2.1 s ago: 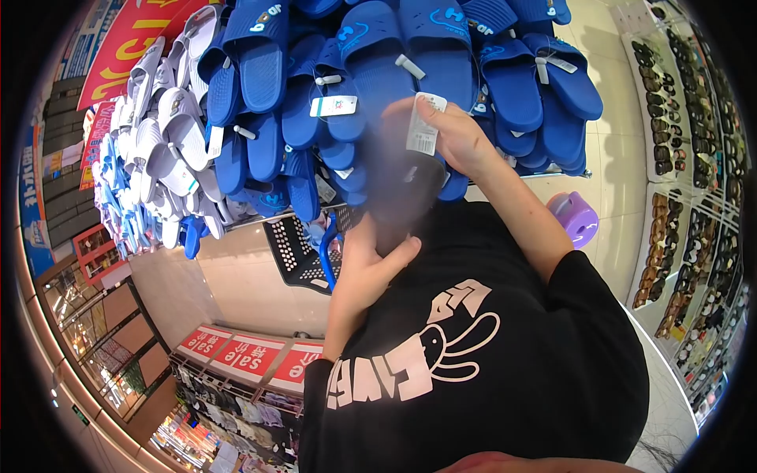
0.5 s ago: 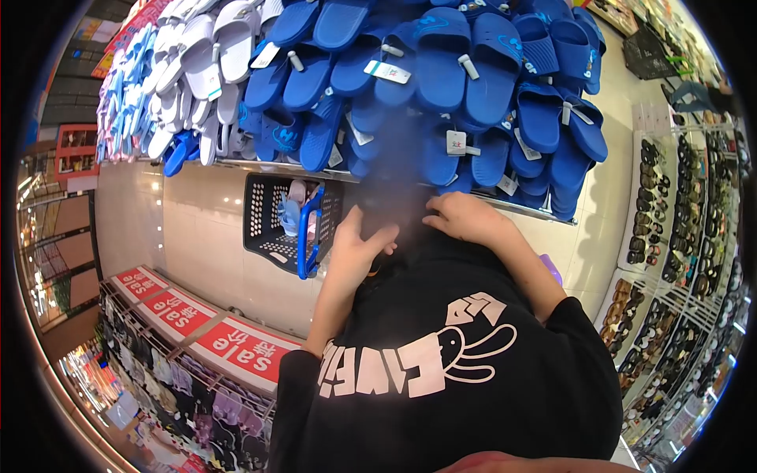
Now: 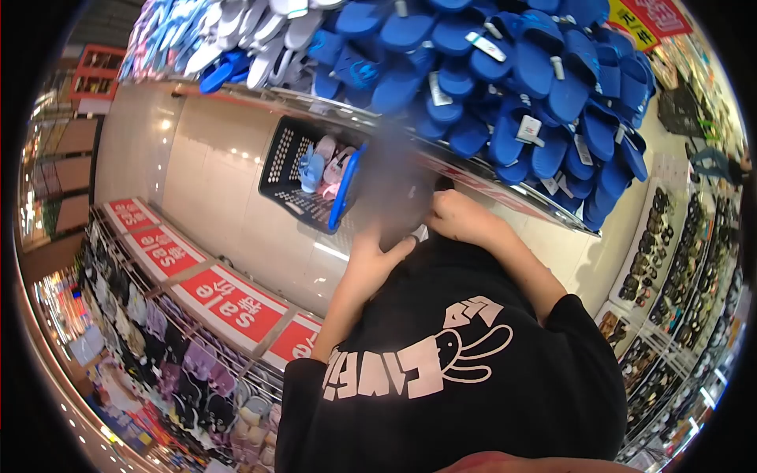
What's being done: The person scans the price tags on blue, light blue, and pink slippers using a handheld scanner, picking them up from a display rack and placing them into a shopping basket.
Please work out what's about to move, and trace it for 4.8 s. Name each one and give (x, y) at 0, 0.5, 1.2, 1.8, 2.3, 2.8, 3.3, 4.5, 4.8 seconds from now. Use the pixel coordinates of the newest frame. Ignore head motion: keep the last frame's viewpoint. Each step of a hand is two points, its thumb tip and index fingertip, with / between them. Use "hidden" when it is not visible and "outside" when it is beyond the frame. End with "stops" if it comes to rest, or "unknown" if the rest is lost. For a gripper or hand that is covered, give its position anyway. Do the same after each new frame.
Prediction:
black handheld barcode scanner: (402, 203) (336, 263) (332, 228) (309, 208) (269, 194) (244, 184) (218, 194) (184, 203) (186, 201)
black shopping basket with blue handle: (310, 173) (310, 173) (310, 175) (291, 164) (264, 156) (231, 151) (217, 143) (225, 141) (233, 142)
left hand: (413, 242)/(404, 221) (342, 294)/(332, 269) (333, 242)/(329, 226) (311, 220)/(309, 215) (266, 197)/(266, 196) (240, 195)/(236, 185) (214, 208)/(217, 205) (181, 203)/(183, 200) (182, 205)/(185, 201)
right hand: (423, 221)/(420, 215) (357, 276)/(358, 269) (345, 171)/(338, 161) (329, 174)/(330, 171) (277, 162)/(280, 158) (247, 144)/(249, 144) (230, 141)/(230, 141) (225, 137)/(227, 141) (228, 151)/(236, 150)

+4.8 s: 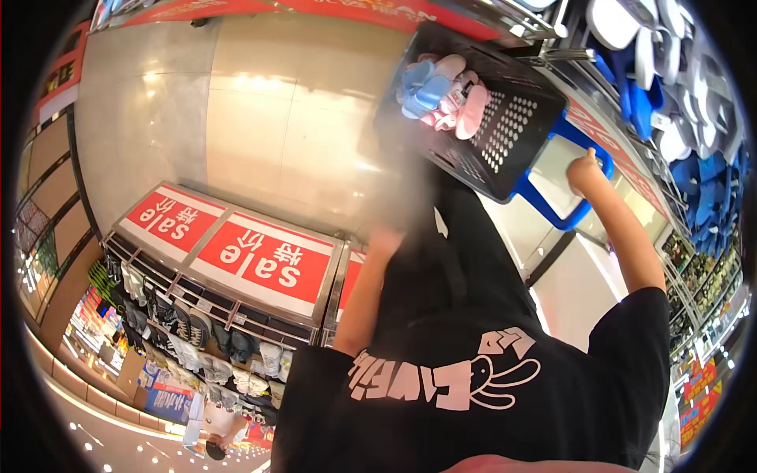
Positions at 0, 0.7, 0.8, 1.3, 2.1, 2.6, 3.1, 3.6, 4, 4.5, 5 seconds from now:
black handheld barcode scanner: (408, 222) (402, 188) (401, 189) (413, 194) (403, 199) (397, 194) (326, 280) (156, 170) (101, 134) hidden hidden
black shopping basket with blue handle: (473, 116) (517, 128) stops
pair of light blue slippers: (423, 89) (428, 97) (429, 97) (431, 106) (436, 107) (448, 117) (435, 125) (332, 102) (297, 81) outside outside
left hand: (406, 233)/(395, 219) (392, 192)/(390, 180) (390, 192)/(389, 181) (403, 202)/(401, 189) (393, 205)/(391, 191) (408, 208)/(403, 203) (335, 316)/(367, 259) (154, 200)/(175, 164) (102, 165)/(116, 112) unknown
right hand: (579, 189)/(579, 182) (406, 103)/(407, 90) (406, 103)/(407, 91) (410, 129)/(419, 115) (414, 104)/(420, 105) (461, 117)/(450, 113) (520, 219)/(482, 192) (217, 156)/(221, 138) (136, 147)/(142, 128) outside unknown

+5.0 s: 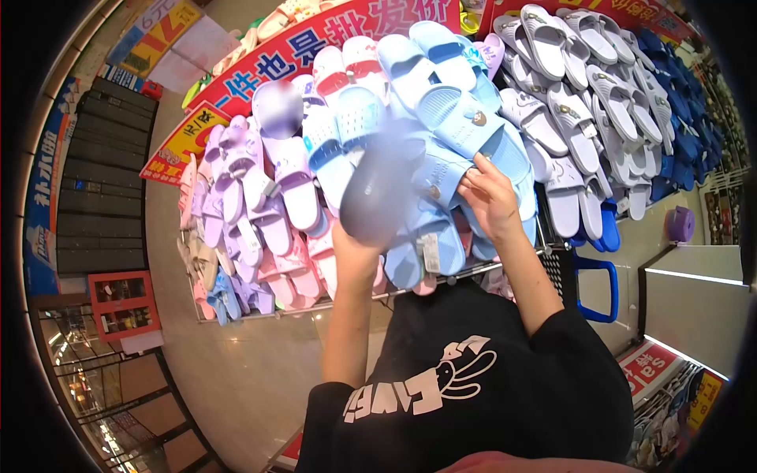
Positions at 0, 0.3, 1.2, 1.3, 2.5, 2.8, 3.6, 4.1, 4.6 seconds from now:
black handheld barcode scanner: (376, 195) (384, 162) (345, 198) (359, 212) (386, 233) (376, 271) (385, 301) (373, 304) (379, 301)
pair of light blue slippers: (455, 144) (462, 142) (469, 140) (467, 140) (474, 139) (462, 141) (459, 141) (456, 125) (447, 128)
left hand: (393, 223)/(373, 185) (393, 176)/(388, 163) (362, 215)/(360, 199) (370, 241)/(367, 229) (386, 257)/(379, 236) (383, 293)/(371, 275) (393, 322)/(383, 302) (381, 325)/(372, 310) (385, 323)/(377, 305)
right hand: (471, 171)/(464, 157) (460, 154)/(463, 143) (429, 160)/(428, 145) (422, 163)/(417, 150) (439, 142)/(433, 132) (447, 97)/(446, 93) (462, 151)/(469, 133) (449, 125)/(460, 127) (445, 128)/(455, 128)

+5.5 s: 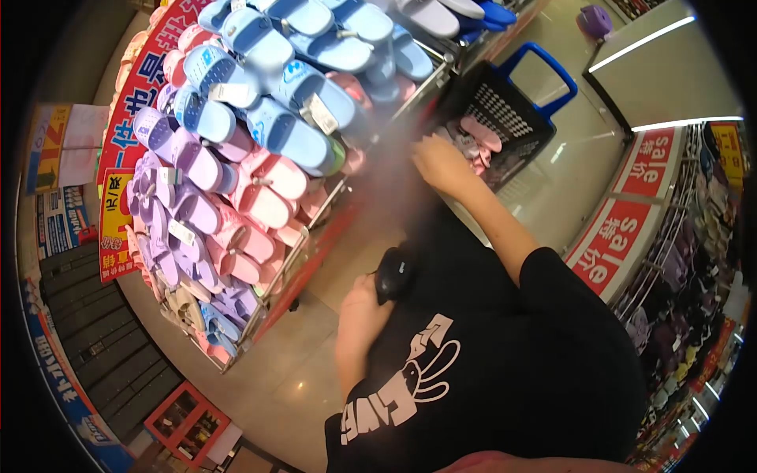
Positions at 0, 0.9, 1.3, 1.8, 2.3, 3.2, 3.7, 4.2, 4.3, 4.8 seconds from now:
black handheld barcode scanner: (394, 274) (581, 260) (593, 188) (578, 108) (567, 78) (575, 230) (573, 167) (573, 122) (566, 125) (528, 168)
black shopping basket with blue handle: (491, 128) (491, 128) (491, 128) (487, 124) (479, 130) (488, 141) (489, 145) (477, 165) (474, 173) (448, 214)
left hand: (390, 298)/(379, 279) (570, 279)/(565, 272) (591, 212)/(582, 198) (585, 126)/(575, 116) (579, 86)/(562, 84) (582, 228)/(579, 237) (587, 164)/(580, 168) (588, 131)/(564, 128) (582, 137)/(554, 137) (542, 177)/(531, 182)
right hand: (415, 158)/(417, 154) (603, 243)/(601, 239) (610, 154)/(603, 150) (582, 72)/(569, 69) (541, 59)/(541, 59) (531, 61)/(531, 62) (530, 59)/(531, 62) (521, 83)/(520, 85) (516, 93)/(514, 95) (492, 149)/(489, 150)

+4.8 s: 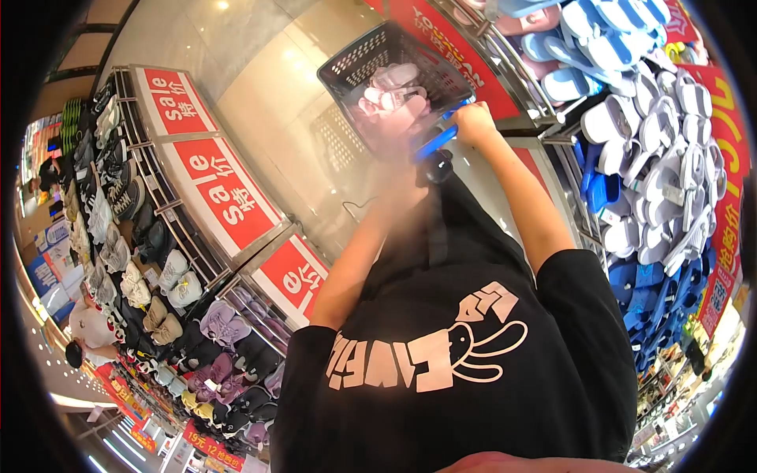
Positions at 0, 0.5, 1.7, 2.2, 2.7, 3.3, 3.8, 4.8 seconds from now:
black handheld barcode scanner: (435, 167) (375, 83) (236, 85) (227, 15) outside outside outside outside
black shopping basket with blue handle: (394, 92) (351, 38) (328, 9) (333, 6) outside (345, 20) stops
pair of pink slippers: (406, 116) (406, 116) (406, 116) (406, 116) (406, 116) (406, 116) (363, 57) outside
left hand: (423, 183)/(419, 168) (365, 98)/(362, 96) (226, 90)/(226, 94) (216, 21)/(214, 27) outside outside outside outside
right hand: (462, 132)/(461, 129) (407, 58)/(406, 58) (382, 25)/(382, 24) (382, 28)/(383, 28) outside/(344, 0) (320, 28)/(319, 31) (355, 50)/(359, 63) outside

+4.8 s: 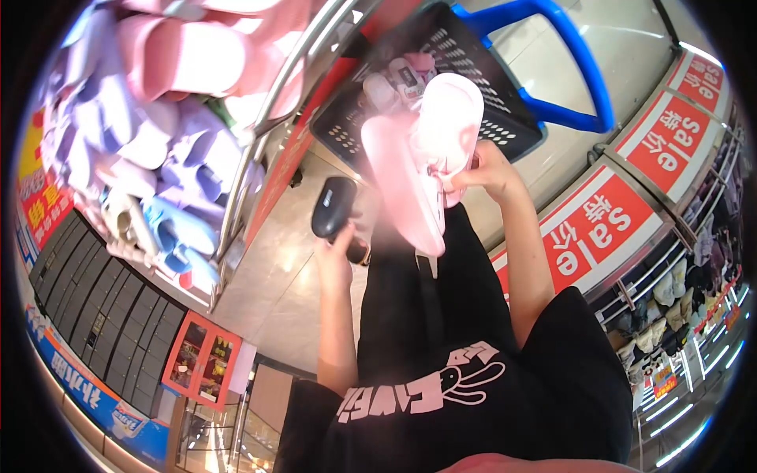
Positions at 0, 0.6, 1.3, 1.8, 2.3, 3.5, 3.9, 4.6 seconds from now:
black handheld barcode scanner: (334, 208) (270, 397) outside outside outside (80, 232) (88, 225) (43, 190)
pair of pink slippers: (423, 160) (388, 390) outside (163, 415) (111, 396) (58, 147) (59, 165) (42, 151)
left hand: (352, 224)/(348, 211) (325, 421)/(278, 388) outside/(213, 471) (178, 462)/(168, 466) (142, 452)/(129, 455) (84, 244)/(79, 224) (92, 233)/(93, 216) (47, 199)/(52, 185)
right hand: (449, 187)/(442, 164) (435, 420)/(403, 354) (258, 333)/(259, 303) (187, 387)/(177, 366) (121, 363)/(125, 360) (53, 161)/(65, 138) (53, 177)/(57, 162) (43, 152)/(47, 132)

